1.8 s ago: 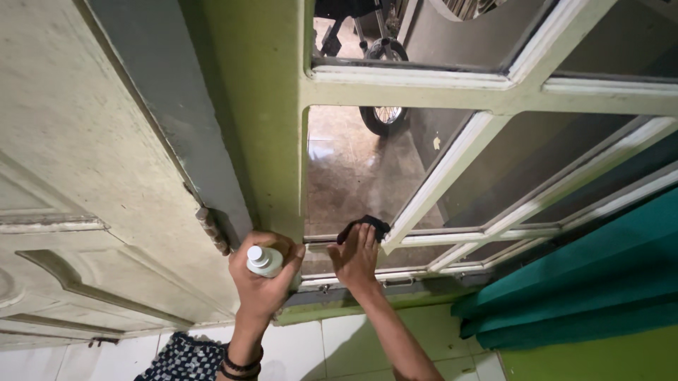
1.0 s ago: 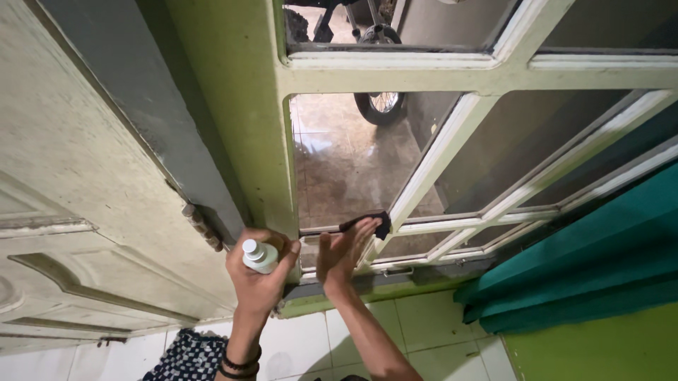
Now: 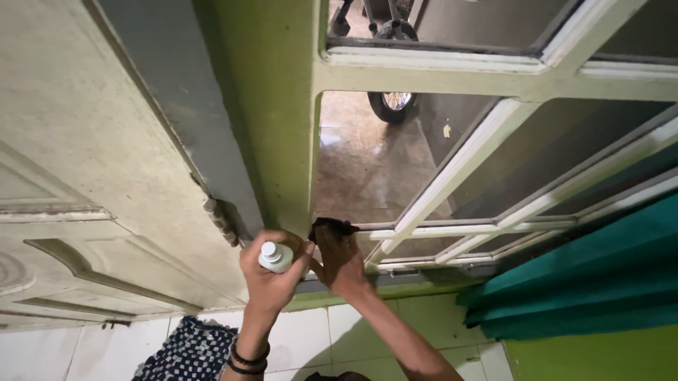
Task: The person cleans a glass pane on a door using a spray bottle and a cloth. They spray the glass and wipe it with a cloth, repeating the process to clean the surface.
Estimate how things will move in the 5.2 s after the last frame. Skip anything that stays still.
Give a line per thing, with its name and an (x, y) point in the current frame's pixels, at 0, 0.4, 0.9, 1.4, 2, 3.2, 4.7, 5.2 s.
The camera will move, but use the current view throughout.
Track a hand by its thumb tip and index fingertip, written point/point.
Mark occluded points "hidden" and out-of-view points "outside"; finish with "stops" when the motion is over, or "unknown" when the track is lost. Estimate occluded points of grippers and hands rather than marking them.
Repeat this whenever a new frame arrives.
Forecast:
black cleaning cloth: (333, 228) (340, 213) (357, 189) (384, 217) (379, 219) (375, 225) (403, 202) (451, 142)
right hand: (307, 255)/(319, 225) (311, 238)/(326, 209) (317, 222)/(349, 187) (341, 223)/(379, 204) (338, 232)/(381, 214) (362, 225)/(390, 215) (365, 214)/(407, 193) (392, 168)/(452, 132)

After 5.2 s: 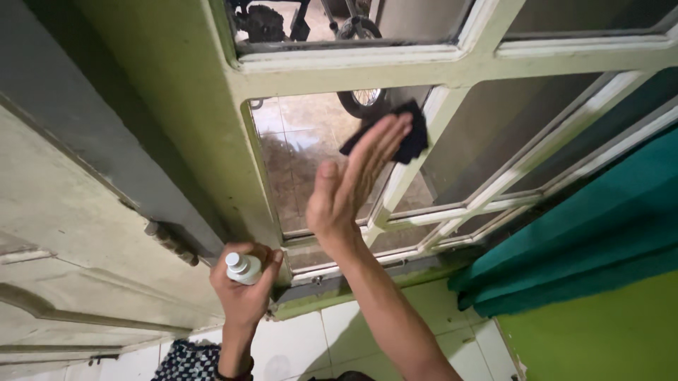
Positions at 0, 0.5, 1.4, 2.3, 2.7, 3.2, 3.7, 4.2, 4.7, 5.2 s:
small white spray bottle: (244, 268) (243, 268) (240, 272) (256, 294) (297, 286) (304, 284) (307, 279) (292, 282) (286, 283) (286, 283)
black cleaning cloth: (390, 133) (351, 147) (297, 192) (329, 236) (342, 269) (341, 271) (341, 272) (356, 243) (322, 234) (312, 234)
left hand: (279, 255)/(259, 250) (277, 257)/(261, 254) (275, 259)/(258, 255) (287, 282)/(275, 280) (323, 282)/(315, 281) (327, 282)/(317, 269) (335, 282)/(327, 270) (315, 280)/(311, 274) (310, 279)/(305, 274) (310, 279)/(305, 273)
right hand: (335, 166)/(392, 124) (300, 193)/(333, 136) (266, 237)/(274, 194) (327, 251)/(315, 236) (357, 259)/(338, 250) (349, 272)/(342, 262) (347, 270)/(339, 263) (358, 247)/(358, 235) (330, 236)/(324, 230) (324, 236)/(315, 231)

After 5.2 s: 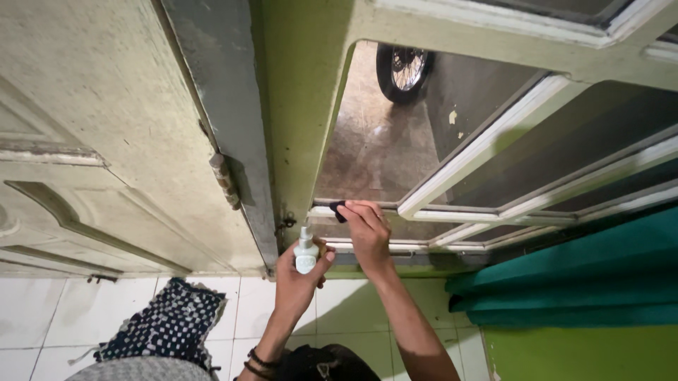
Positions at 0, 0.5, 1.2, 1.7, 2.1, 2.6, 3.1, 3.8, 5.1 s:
black cleaning cloth: (340, 211) (348, 210) (362, 194) (359, 192) (331, 200) (339, 193) (354, 211) (372, 197) (357, 204)
right hand: (351, 215)/(345, 208) (357, 211)/(353, 204) (366, 200)/(364, 193) (366, 200)/(362, 191) (341, 205)/(335, 195) (345, 195)/(344, 190) (363, 219)/(354, 208) (377, 200)/(378, 195) (358, 208)/(363, 203)

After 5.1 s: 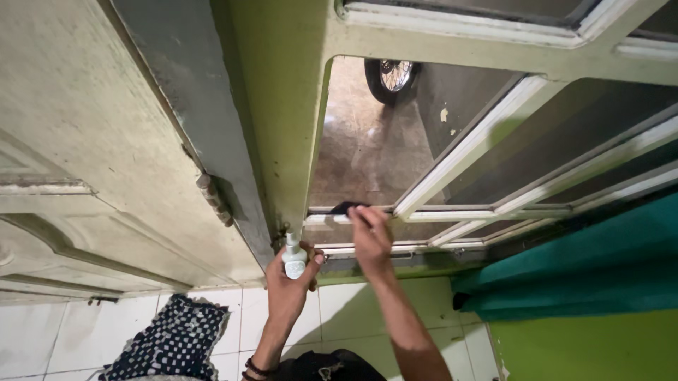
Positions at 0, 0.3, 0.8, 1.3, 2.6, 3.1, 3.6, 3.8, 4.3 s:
small white spray bottle: (293, 259) (297, 261) (303, 258) (302, 256) (283, 258) (279, 258) (277, 255) (284, 258) (285, 255)
black cleaning cloth: (350, 210) (395, 170) (410, 141) (370, 196) (441, 91) (462, 94) (456, 121) (384, 122) (446, 114)
left hand: (320, 258)/(314, 251) (322, 259)/(317, 253) (329, 259)/(325, 251) (328, 256)/(323, 251) (313, 256)/(306, 250) (311, 254)/(304, 247) (307, 252)/(302, 245) (313, 255)/(307, 247) (314, 253)/(307, 246)
right hand: (351, 213)/(355, 208) (397, 183)/(398, 181) (417, 158)/(422, 153) (374, 200)/(377, 196) (431, 102)/(434, 89) (463, 109)/(460, 92) (453, 134)/(454, 123) (374, 128)/(373, 121) (433, 134)/(439, 122)

